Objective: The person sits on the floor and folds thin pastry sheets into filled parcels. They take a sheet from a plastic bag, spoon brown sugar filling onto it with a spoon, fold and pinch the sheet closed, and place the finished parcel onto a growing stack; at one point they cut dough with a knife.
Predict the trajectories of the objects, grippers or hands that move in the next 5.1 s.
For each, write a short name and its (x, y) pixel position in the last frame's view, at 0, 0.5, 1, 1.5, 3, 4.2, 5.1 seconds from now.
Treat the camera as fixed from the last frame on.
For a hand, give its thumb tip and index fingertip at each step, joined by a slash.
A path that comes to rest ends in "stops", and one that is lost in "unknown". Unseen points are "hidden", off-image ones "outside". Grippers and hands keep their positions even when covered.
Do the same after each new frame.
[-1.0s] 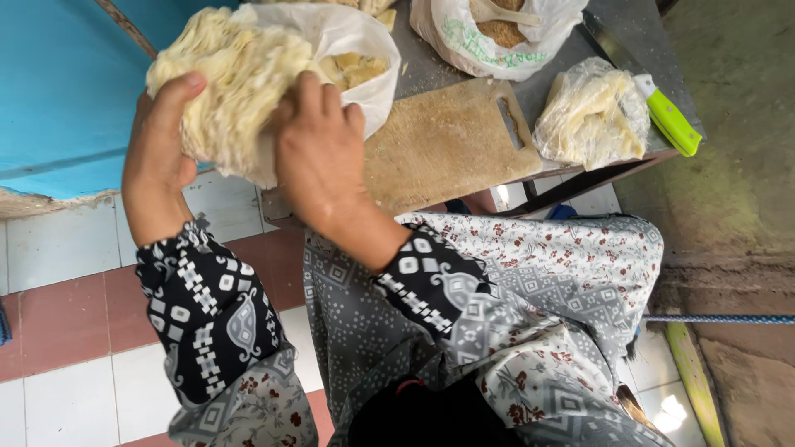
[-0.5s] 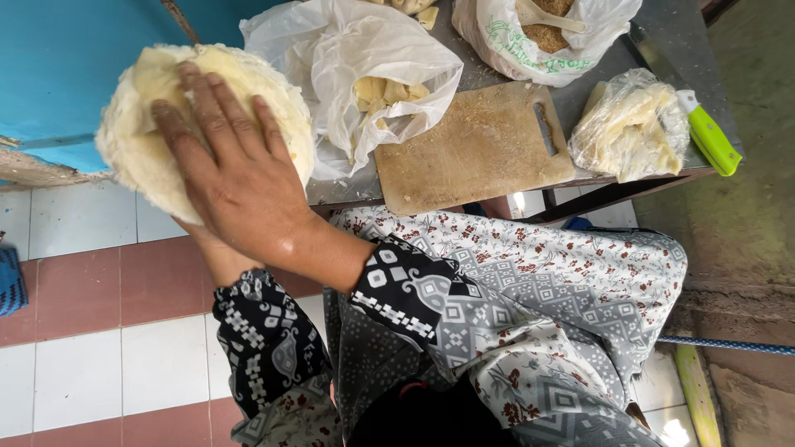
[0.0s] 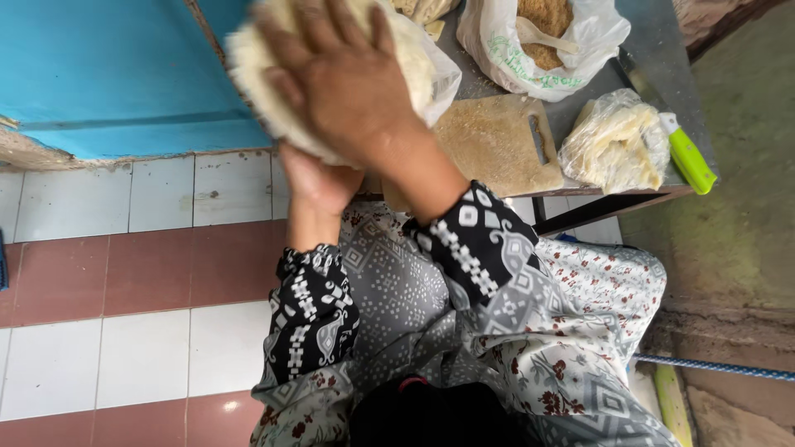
stack of round pastry sheets: (329, 68) (352, 96) stops
small triangular pastry scrap: hidden hidden (364, 50) (358, 46) (490, 106) stops
torn pale pastry piece: hidden hidden hidden hidden (312, 58) (314, 67) (481, 38)
left hand: (267, 104)/(327, 66) (263, 100)/(244, 60) (304, 98)/(279, 64) (307, 55)/(299, 44) (450, 169)/(472, 162) (292, 75)/(271, 37) (346, 109)/(329, 77)
right hand: (273, 74)/(265, 13) (281, 107)/(271, 41) (391, 62)/(377, 27) (371, 49)/(363, 29) (489, 213)/(480, 196) (329, 65)/(301, 38) (500, 10)/outside

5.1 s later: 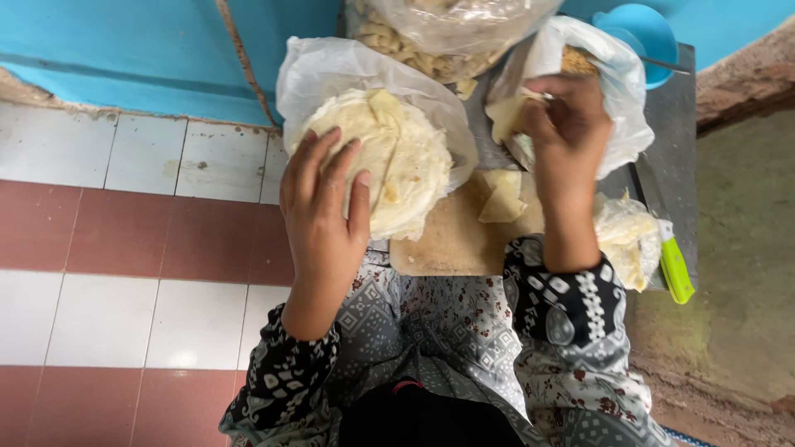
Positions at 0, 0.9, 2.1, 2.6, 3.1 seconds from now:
single round pastry sheet: hidden (372, 160) (362, 161) (364, 162) (494, 48)
torn pastry strip: (386, 118) (441, 84) (454, 132) stops
left hand: (362, 176)/(352, 146) (386, 188)/(382, 176) (377, 232)/(372, 225) (388, 232)/(381, 219) (405, 248)/(386, 221)
right hand: (532, 102)/(531, 88) (452, 70)/(450, 66) (389, 212)/(377, 197) (380, 117)/(380, 119) outside

